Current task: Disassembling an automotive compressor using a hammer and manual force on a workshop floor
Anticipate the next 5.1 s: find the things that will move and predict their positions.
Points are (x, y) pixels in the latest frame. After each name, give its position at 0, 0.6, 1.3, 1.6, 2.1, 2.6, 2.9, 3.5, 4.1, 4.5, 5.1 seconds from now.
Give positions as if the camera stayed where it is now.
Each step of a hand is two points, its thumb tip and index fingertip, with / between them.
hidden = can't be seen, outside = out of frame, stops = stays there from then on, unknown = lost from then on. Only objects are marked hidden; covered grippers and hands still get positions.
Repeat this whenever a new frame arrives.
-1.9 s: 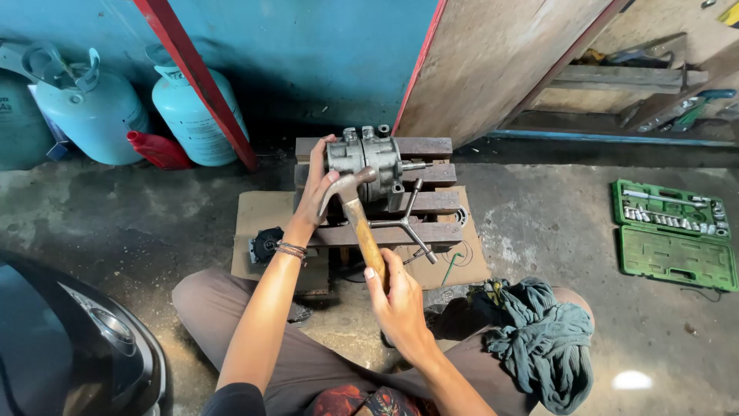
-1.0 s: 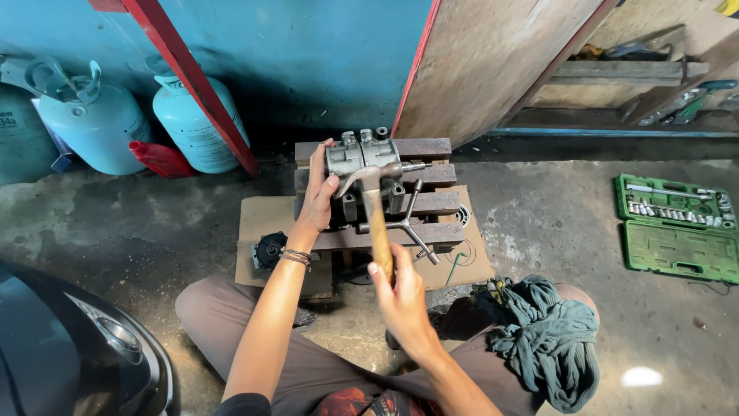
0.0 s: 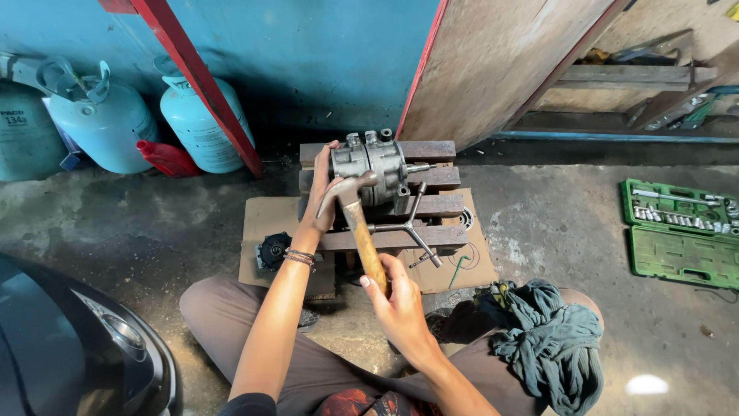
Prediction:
claw hammer with wooden handle: (363, 237) (385, 230) (360, 238) (389, 227) (394, 229) (391, 231) (352, 253) (390, 231) (390, 255) (388, 253) (379, 263)
right hand: (366, 282)/(373, 260) (375, 274)/(393, 248) (363, 284)/(365, 255) (385, 268)/(396, 241) (392, 269)/(401, 239) (385, 272)/(395, 243) (362, 296)/(370, 263) (385, 271)/(395, 244) (391, 292)/(394, 266) (387, 294)/(394, 263) (381, 302)/(393, 270)

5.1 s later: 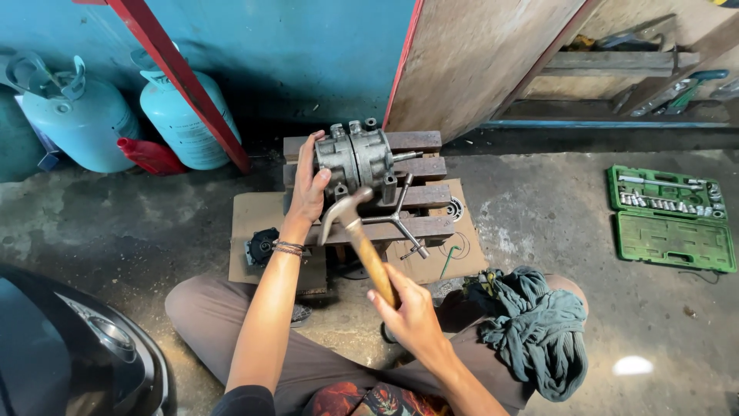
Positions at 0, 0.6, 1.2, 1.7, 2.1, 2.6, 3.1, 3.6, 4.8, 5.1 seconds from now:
claw hammer with wooden handle: (369, 258) (379, 259) (343, 283) (357, 266) (374, 256) (386, 246) (384, 248) (385, 247) (431, 167) (404, 128)
left hand: (328, 171)/(322, 135) (329, 170)/(324, 135) (329, 173)/(324, 136) (330, 173)/(323, 135) (330, 170)/(324, 134) (332, 171)/(323, 132) (331, 170)/(321, 132) (332, 170)/(323, 130) (337, 166)/(321, 133) (346, 143)/(322, 145)
right hand: (373, 296)/(384, 265) (385, 300)/(398, 271) (360, 325)/(360, 287) (368, 305)/(370, 273) (379, 296)/(390, 265) (390, 286)/(400, 258) (387, 286)/(395, 258) (387, 286)/(397, 258) (408, 186)/(421, 178) (388, 146)/(402, 142)

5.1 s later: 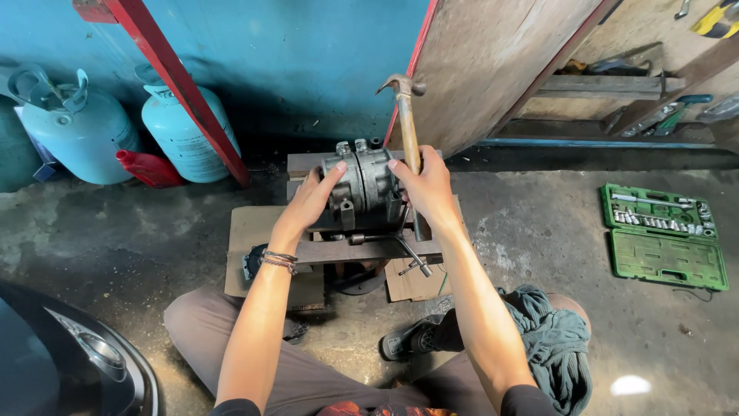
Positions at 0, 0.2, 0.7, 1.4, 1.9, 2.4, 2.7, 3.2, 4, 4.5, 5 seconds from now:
claw hammer with wooden handle: (410, 147) (411, 144) (408, 140) (413, 174) (414, 174) (415, 171) (413, 171) (416, 203) (381, 253) (390, 244) (382, 252)
left hand: (355, 161)/(328, 161) (351, 176)/(351, 166) (339, 188)/(318, 146) (349, 223)/(331, 157) (353, 227)/(333, 157) (357, 221)/(335, 154) (357, 216)/(338, 151) (357, 216)/(333, 147) stops
right hand: (394, 165)/(408, 160) (393, 164)/(405, 158) (389, 174)/(400, 157) (395, 210)/(407, 186) (397, 211)/(409, 185) (398, 211)/(412, 182) (397, 206)/(412, 180) (400, 232)/(418, 214) (378, 286)/(387, 263) (379, 273)/(390, 256) (381, 283)/(389, 261)

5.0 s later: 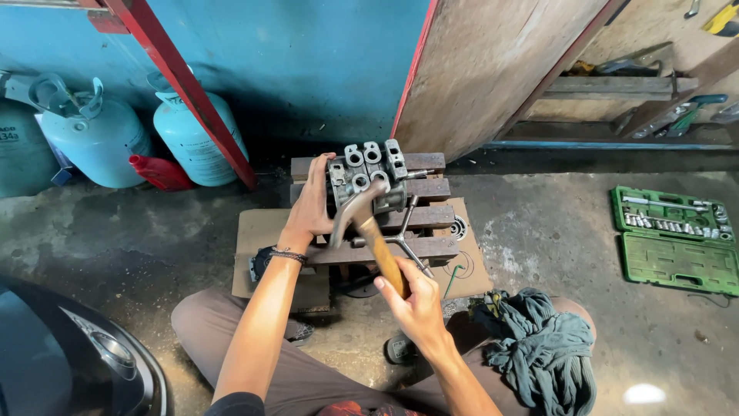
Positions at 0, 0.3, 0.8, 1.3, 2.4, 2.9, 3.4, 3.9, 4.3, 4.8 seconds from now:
claw hammer with wooden handle: (381, 252) (382, 250) (388, 242) (374, 246) (387, 229) (378, 241) (393, 234) (493, 275) (548, 306) (550, 304)
dark teal cloth rag: (540, 351) (540, 351) (540, 351) (540, 351) (540, 351) (540, 351) (540, 351) (540, 351) (508, 333) (517, 330)
left hand: (353, 217)/(331, 155) (357, 218)/(335, 153) (355, 222)/(333, 154) (352, 231)/(331, 154) (358, 219)/(334, 153) (352, 220)/(332, 153) (354, 221)/(332, 151) (352, 215)/(312, 151) (482, 323)/(472, 294) (508, 305)/(490, 290)
right hand: (380, 283)/(389, 261) (377, 281)/(385, 261) (379, 273)/(390, 253) (366, 278)/(377, 258) (378, 261)/(390, 243) (376, 276)/(386, 254) (390, 267)/(400, 248) (479, 304)/(483, 287) (531, 328)/(536, 318) (531, 327)/(537, 316)

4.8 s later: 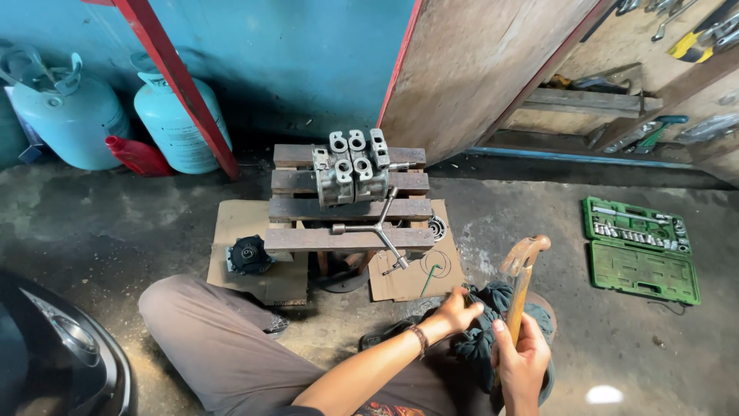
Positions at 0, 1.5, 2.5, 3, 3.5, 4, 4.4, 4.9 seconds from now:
claw hammer with wooden handle: (517, 304) (411, 214) (372, 244) (385, 229) (373, 242) (367, 250) (388, 232) (368, 254)
dark teal cloth rag: (485, 329) (378, 200) (391, 198) (397, 195) (399, 200) (400, 203) (404, 198) (397, 201)
left hand: (478, 306)/(462, 292) (380, 155)/(391, 133) (377, 154)/(367, 150) (382, 157)/(376, 145) (388, 158)/(379, 141) (386, 159)/(378, 140) stops
right hand: (498, 325)/(505, 315) (395, 240)/(419, 222) (376, 275)/(388, 251) (383, 264)/(394, 243) (371, 273)/(381, 253) (369, 280)/(379, 258) (384, 261)/(397, 241) (373, 286)/(383, 262)

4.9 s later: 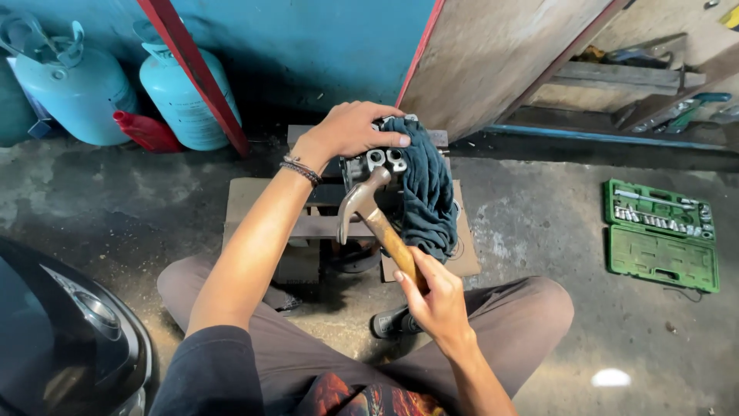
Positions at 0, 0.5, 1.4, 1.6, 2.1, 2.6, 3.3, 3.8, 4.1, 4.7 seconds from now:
claw hammer with wooden handle: (391, 242) (410, 223) (454, 231) (450, 230) (461, 220) (388, 205) (396, 189) (368, 202) (368, 205) (390, 198)
left hand: (411, 145)/(402, 120) (414, 143)/(405, 120) (380, 199)/(343, 116) (374, 196)/(347, 116) (374, 198)/(350, 119) (377, 185)/(349, 119) (385, 184)/(350, 119) (386, 183)/(354, 121) (385, 186)/(361, 133) (383, 188)/(351, 121)
right hand: (397, 275)/(408, 250) (408, 256)/(420, 235) (445, 254)/(445, 239) (443, 258)/(444, 239) (469, 240)/(448, 226) (396, 251)/(397, 228) (402, 224)/(399, 206) (374, 240)/(371, 211) (375, 242)/(371, 214) (391, 224)/(387, 206)

